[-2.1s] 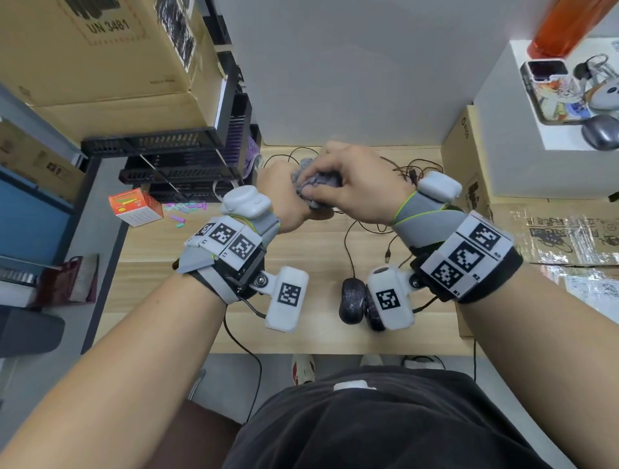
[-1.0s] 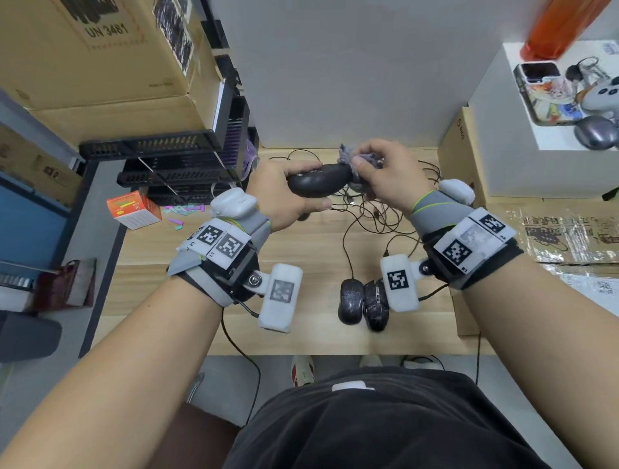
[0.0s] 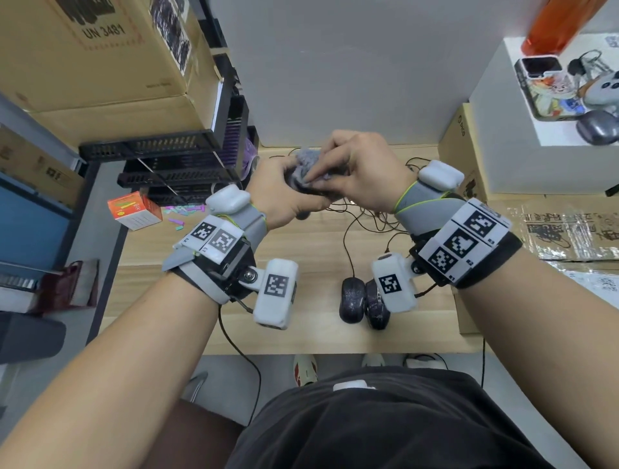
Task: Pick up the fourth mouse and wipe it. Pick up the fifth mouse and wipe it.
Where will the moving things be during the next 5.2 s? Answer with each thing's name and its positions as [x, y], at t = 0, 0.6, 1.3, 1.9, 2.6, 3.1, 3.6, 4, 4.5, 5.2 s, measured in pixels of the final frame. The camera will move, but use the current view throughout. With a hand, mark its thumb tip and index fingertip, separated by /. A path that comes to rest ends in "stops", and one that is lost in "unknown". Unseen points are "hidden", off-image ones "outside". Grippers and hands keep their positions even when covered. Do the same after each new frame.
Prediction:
grey cleaning cloth: [309, 167] [328, 158] [323, 150] [358, 173] [328, 161] [332, 193] [354, 210] [350, 223] [358, 221] [341, 226]
matte black wired mouse: [308, 181] [319, 181] [311, 171] [324, 171] [312, 172] [331, 162] [310, 165] [304, 160] [299, 191] [329, 199]
left hand: [326, 207]/[317, 187] [330, 206]/[328, 180] [328, 192]/[321, 166] [321, 157]/[320, 169] [305, 148]/[321, 165] [316, 130]/[345, 159] [304, 146]/[310, 157] [309, 135]/[315, 150] [308, 170]/[312, 167] [325, 193]/[323, 185]
right hand: [311, 182]/[305, 174] [323, 169]/[319, 163] [322, 162]/[316, 157] [347, 166]/[346, 163] [318, 174]/[314, 164] [322, 215]/[319, 206] [347, 209]/[347, 203] [321, 206]/[336, 194] [360, 196]/[365, 198] [325, 204]/[341, 202]

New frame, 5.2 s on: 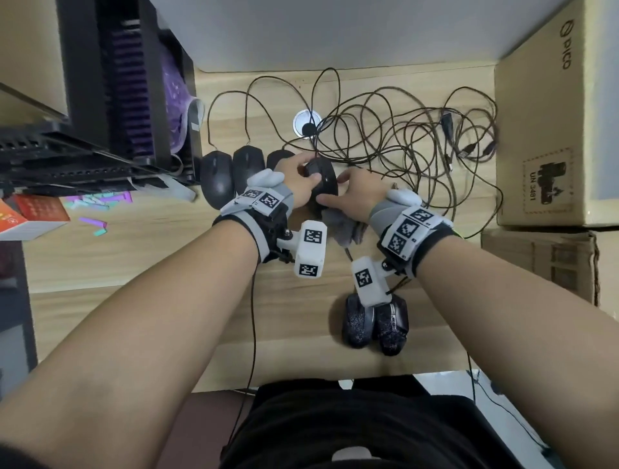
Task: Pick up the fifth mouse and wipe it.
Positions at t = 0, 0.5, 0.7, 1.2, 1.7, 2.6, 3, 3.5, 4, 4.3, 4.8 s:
grey cleaning cloth: [342, 227] [331, 214] [334, 211] [366, 225] [399, 278] [398, 324] [393, 355] [377, 349] [369, 365] [356, 383] [353, 433]
glossy black wired mouse: [359, 322] [359, 322] [359, 322] [359, 322] [358, 318] [346, 338] [325, 343] [318, 376] [324, 388] [319, 389] [299, 386]
left hand: [316, 173]/[311, 152] [299, 176]/[303, 158] [295, 178]/[299, 162] [330, 263]/[319, 249] [370, 342]/[333, 297] [369, 360]/[336, 324] [368, 372]/[337, 323] [269, 352]/[343, 328] [291, 355]/[353, 335] [268, 363]/[348, 327] [234, 354]/[340, 333]
right hand: [318, 196]/[340, 183] [312, 182]/[330, 188] [322, 178]/[331, 172] [364, 232]/[363, 210] [399, 281]/[396, 270] [409, 316]/[396, 317] [399, 342]/[367, 334] [363, 368]/[371, 317] [354, 358]/[361, 359] [337, 377]/[343, 387] [321, 442]/[332, 436]

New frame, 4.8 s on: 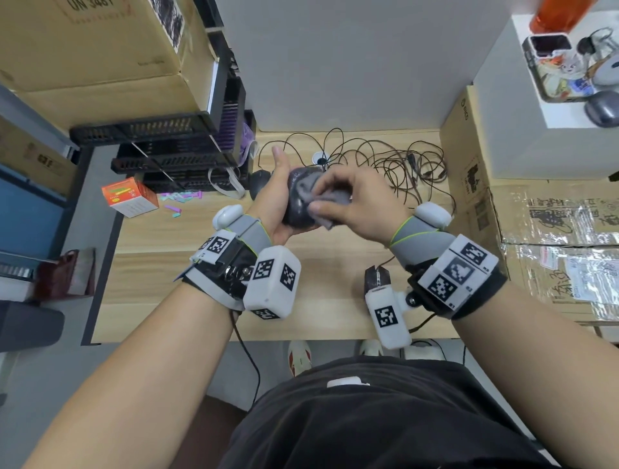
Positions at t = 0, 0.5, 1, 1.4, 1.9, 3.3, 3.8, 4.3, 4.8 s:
grey cleaning cloth: [326, 197] [313, 190] [315, 198] [323, 174] [326, 171] [318, 199] [322, 177] [340, 157] [359, 152]
glossy black wired mouse: [303, 197] [306, 190] [316, 181] [312, 197] [310, 190] [309, 185] [305, 187] [315, 182] [312, 175]
left hand: [279, 146]/[324, 180] [287, 138]/[327, 169] [293, 141]/[327, 158] [293, 134]/[345, 162] [287, 131]/[332, 159] [296, 142]/[327, 159] [299, 145]/[326, 168] [310, 144]/[328, 167] [304, 139]/[324, 163]
right hand: [311, 207]/[316, 195] [301, 206]/[310, 194] [301, 221]/[304, 211] [309, 193]/[305, 184] [320, 178]/[309, 175] [304, 206]/[295, 195] [306, 189]/[313, 176] [330, 150]/[335, 145] [353, 132]/[355, 138]

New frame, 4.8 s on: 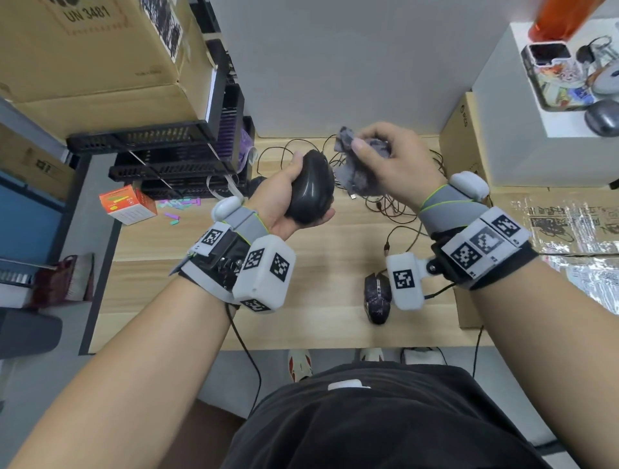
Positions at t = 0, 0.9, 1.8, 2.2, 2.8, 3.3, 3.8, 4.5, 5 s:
grey cleaning cloth: [358, 164] [334, 173] [315, 200] [312, 202] [315, 189] [330, 178] [320, 176] [327, 204] [331, 167]
glossy black wired mouse: [311, 188] [310, 201] [295, 187] [299, 193] [308, 200] [312, 200] [310, 199] [302, 186] [312, 191]
left hand: [303, 151]/[323, 174] [301, 145]/[330, 175] [285, 158]/[303, 169] [308, 171]/[312, 181] [296, 170]/[314, 176] [291, 143]/[334, 175] [290, 155]/[327, 180] [284, 153]/[317, 173] [300, 151]/[323, 170]
right hand: [352, 144]/[354, 150] [323, 168]/[324, 164] [317, 206]/[316, 195] [312, 210]/[313, 200] [304, 202]/[302, 194] [317, 169]/[323, 157] [308, 188]/[313, 182] [312, 198]/[317, 193] [319, 172]/[327, 169]

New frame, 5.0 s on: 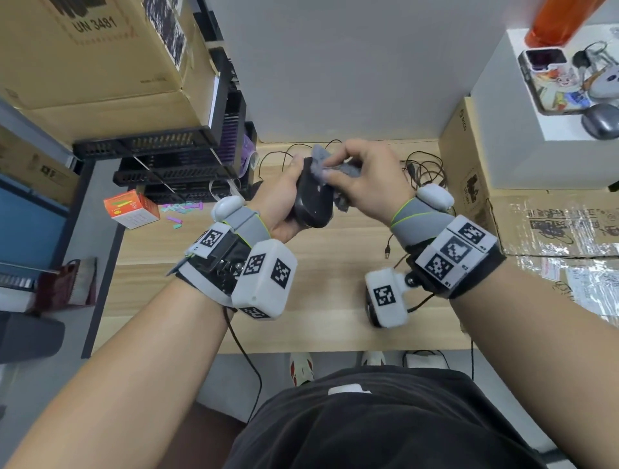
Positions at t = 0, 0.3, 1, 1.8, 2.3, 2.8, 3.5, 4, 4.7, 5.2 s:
grey cleaning cloth: [332, 170] [354, 170] [324, 174] [315, 192] [316, 208] [311, 233] [346, 171] [330, 183] [356, 170] [354, 184]
glossy black wired mouse: [313, 194] [318, 196] [308, 201] [314, 205] [317, 184] [312, 188] [307, 201] [302, 206] [316, 194] [317, 196]
left hand: [302, 155]/[324, 174] [305, 158]/[327, 177] [301, 158]/[327, 175] [273, 136]/[340, 179] [287, 135]/[351, 181] [308, 149]/[332, 201] [316, 153]/[328, 187] [295, 162]/[321, 183] [308, 152]/[329, 175] [308, 154]/[329, 184]
right hand: [320, 175]/[327, 172] [348, 149]/[351, 143] [311, 194]/[325, 179] [317, 211]/[321, 207] [325, 226]/[304, 218] [321, 243]/[297, 237] [336, 173]/[339, 171] [330, 201]/[326, 186] [342, 177]/[343, 172] [336, 190]/[339, 178]

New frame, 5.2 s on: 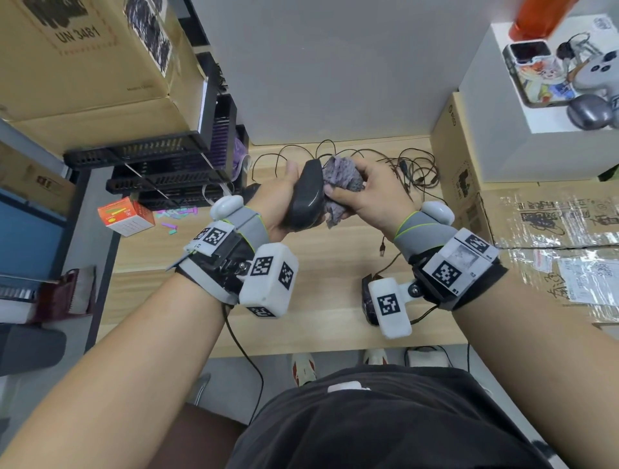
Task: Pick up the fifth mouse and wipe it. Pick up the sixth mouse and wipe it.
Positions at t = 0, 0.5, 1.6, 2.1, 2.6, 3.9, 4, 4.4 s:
grey cleaning cloth: [340, 184] [320, 193] [348, 181] [337, 162] [354, 208] [344, 205] [346, 204] [364, 205]
glossy black wired mouse: [306, 196] [302, 189] [319, 181] [329, 200] [343, 199] [334, 198] stops
left hand: [295, 156]/[317, 184] [299, 154]/[330, 164] [319, 149]/[327, 162] [325, 165]/[333, 170] [342, 178]/[343, 186] [329, 198]/[328, 190] [329, 197]/[328, 190] [337, 218]/[339, 213]
right hand: [323, 190]/[326, 178] [330, 224]/[315, 204] [350, 200]/[352, 187] [337, 176]/[338, 168] [337, 198]/[349, 209] [333, 195]/[346, 197] [335, 192]/[345, 193] [356, 198]/[361, 202]

